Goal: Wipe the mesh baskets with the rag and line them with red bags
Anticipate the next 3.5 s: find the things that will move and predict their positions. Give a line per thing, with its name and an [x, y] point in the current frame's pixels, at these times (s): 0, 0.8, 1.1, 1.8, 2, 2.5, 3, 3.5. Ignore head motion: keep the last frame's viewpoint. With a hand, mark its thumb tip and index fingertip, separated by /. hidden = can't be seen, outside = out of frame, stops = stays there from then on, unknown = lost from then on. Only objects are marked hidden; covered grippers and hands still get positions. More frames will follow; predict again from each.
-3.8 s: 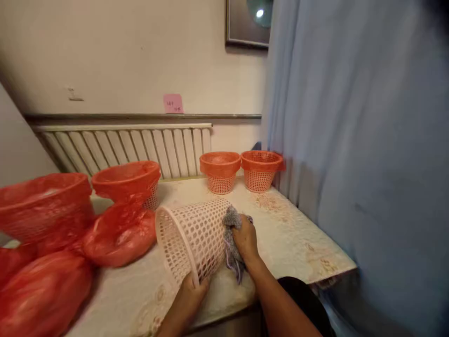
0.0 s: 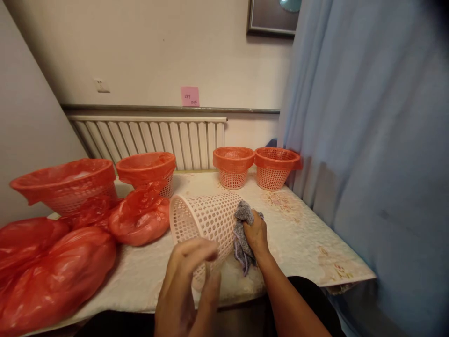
pale pink mesh basket: [206, 227] [204, 228] [204, 229] [205, 229] [205, 229] [204, 228] [208, 226] [213, 234]
grey rag: [243, 230] [242, 230] [243, 230] [242, 231] [242, 231] [242, 230] [217, 241] [257, 222]
left hand: [207, 276]/[204, 253] [220, 259]/[223, 250] [220, 260]/[223, 252] [220, 260]/[224, 251] [219, 261]/[223, 252] [221, 261]/[222, 249] [225, 269]/[231, 268] [212, 285]/[221, 272]
right hand: [247, 220]/[244, 215] [246, 221]/[243, 215] [246, 222]/[243, 214] [246, 222]/[243, 215] [246, 222]/[243, 215] [246, 220]/[243, 215] [220, 238]/[215, 227] [263, 211]/[259, 208]

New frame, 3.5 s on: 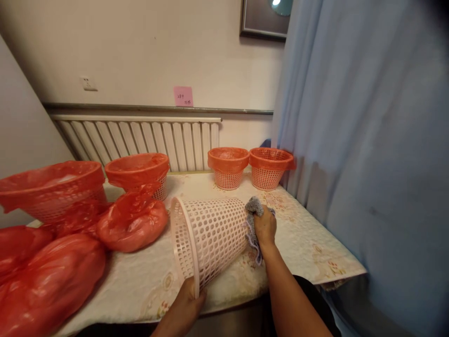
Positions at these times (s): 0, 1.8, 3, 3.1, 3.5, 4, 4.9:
pale pink mesh basket: [209, 237] hidden [214, 238] [214, 238] [213, 238] [215, 229] [216, 236]
grey rag: [253, 223] [207, 248] [248, 224] [253, 223] [249, 225] [205, 247] [207, 246]
right hand: [259, 211]/[255, 209] [214, 244]/[208, 231] [252, 213]/[248, 208] [258, 212]/[255, 209] [255, 214]/[251, 210] [212, 248]/[206, 236] [213, 247]/[208, 232]

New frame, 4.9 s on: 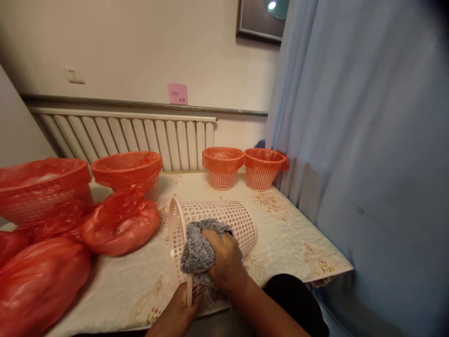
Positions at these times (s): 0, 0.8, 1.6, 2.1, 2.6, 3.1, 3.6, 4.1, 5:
pale pink mesh basket: [210, 238] [208, 241] [207, 247] [208, 246] [207, 248] [203, 238] [202, 240] [199, 241] [202, 239]
grey rag: [200, 249] [247, 226] [246, 225] [213, 244] [246, 226] [224, 234] [239, 225] [238, 228] [246, 223]
left hand: [208, 289]/[212, 276] [201, 256]/[202, 241] [218, 294]/[223, 277] [220, 296]/[224, 279] [217, 308]/[221, 279] [217, 265]/[219, 251] [209, 284]/[213, 271] [201, 254]/[200, 238] [206, 280]/[208, 258]
right hand: [206, 249]/[201, 235] [253, 213]/[249, 211] [250, 214]/[246, 210] [219, 241]/[212, 228] [251, 213]/[247, 211] [228, 230]/[222, 221] [243, 215]/[240, 210] [242, 217]/[239, 212] [251, 214]/[248, 212]

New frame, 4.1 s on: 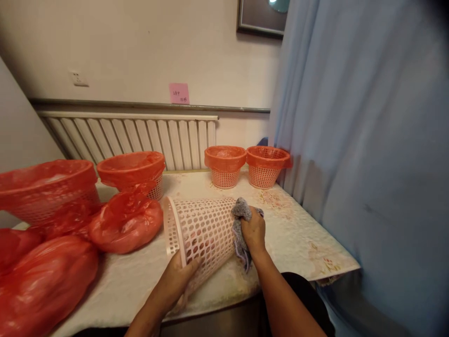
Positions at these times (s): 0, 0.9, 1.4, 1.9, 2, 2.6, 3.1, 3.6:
grey rag: [241, 226] [249, 221] [201, 251] [250, 222] [245, 223] [224, 232] [245, 223] [201, 251]
left hand: [204, 251]/[204, 236] [210, 276]/[211, 255] [210, 274]/[216, 261] [212, 282]/[213, 261] [203, 255]/[204, 239] [213, 278]/[218, 267] [205, 255]/[205, 240] unknown
right hand: [245, 215]/[242, 210] [254, 211]/[251, 210] [206, 248]/[202, 237] [254, 212]/[251, 210] [250, 214]/[247, 210] [229, 225]/[222, 217] [251, 213]/[247, 210] [206, 248]/[202, 236]

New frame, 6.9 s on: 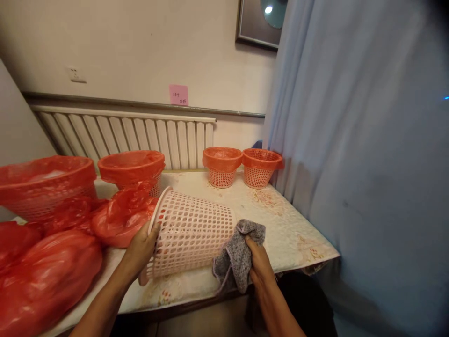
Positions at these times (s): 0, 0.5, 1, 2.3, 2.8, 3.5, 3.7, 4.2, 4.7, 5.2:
pale pink mesh basket: [188, 235] [190, 232] [190, 232] [202, 242] [215, 244] [214, 243] [212, 243] [210, 244] [204, 242] [203, 228]
grey rag: [239, 256] [237, 262] [235, 268] [235, 249] [249, 226] [253, 227] [251, 228] [259, 243] [240, 223] [221, 203]
left hand: [165, 220]/[163, 228] [160, 224]/[164, 223] [161, 228]/[164, 230] [217, 283]/[219, 254] [174, 246]/[174, 238] [178, 251]/[178, 264] [175, 255]/[175, 267] [167, 262]/[168, 275] [161, 274]/[167, 281] [176, 245]/[176, 235]

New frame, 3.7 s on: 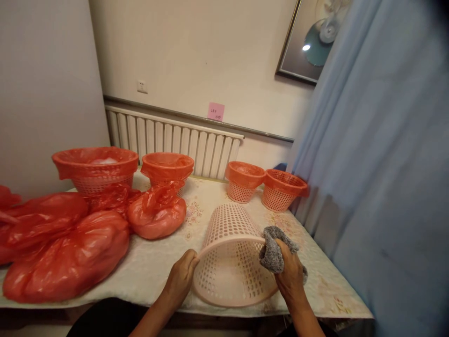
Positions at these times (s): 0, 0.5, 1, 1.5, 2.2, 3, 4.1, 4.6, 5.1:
pale pink mesh basket: [233, 255] [230, 255] [223, 252] [223, 237] [221, 236] [219, 236] [223, 236] [219, 232] [220, 233]
grey rag: [274, 250] [280, 269] [262, 241] [247, 216] [248, 219] [251, 269] [260, 256] [258, 233] [255, 228]
left hand: [199, 256]/[196, 268] [190, 261]/[188, 274] [180, 272]/[183, 281] [196, 247]/[196, 237] [196, 251]/[199, 242] [195, 252]/[199, 252] [194, 255]/[198, 253] [195, 249]/[198, 249] [194, 254]/[197, 252]
right hand: [276, 254]/[274, 240] [271, 268]/[278, 254] unknown

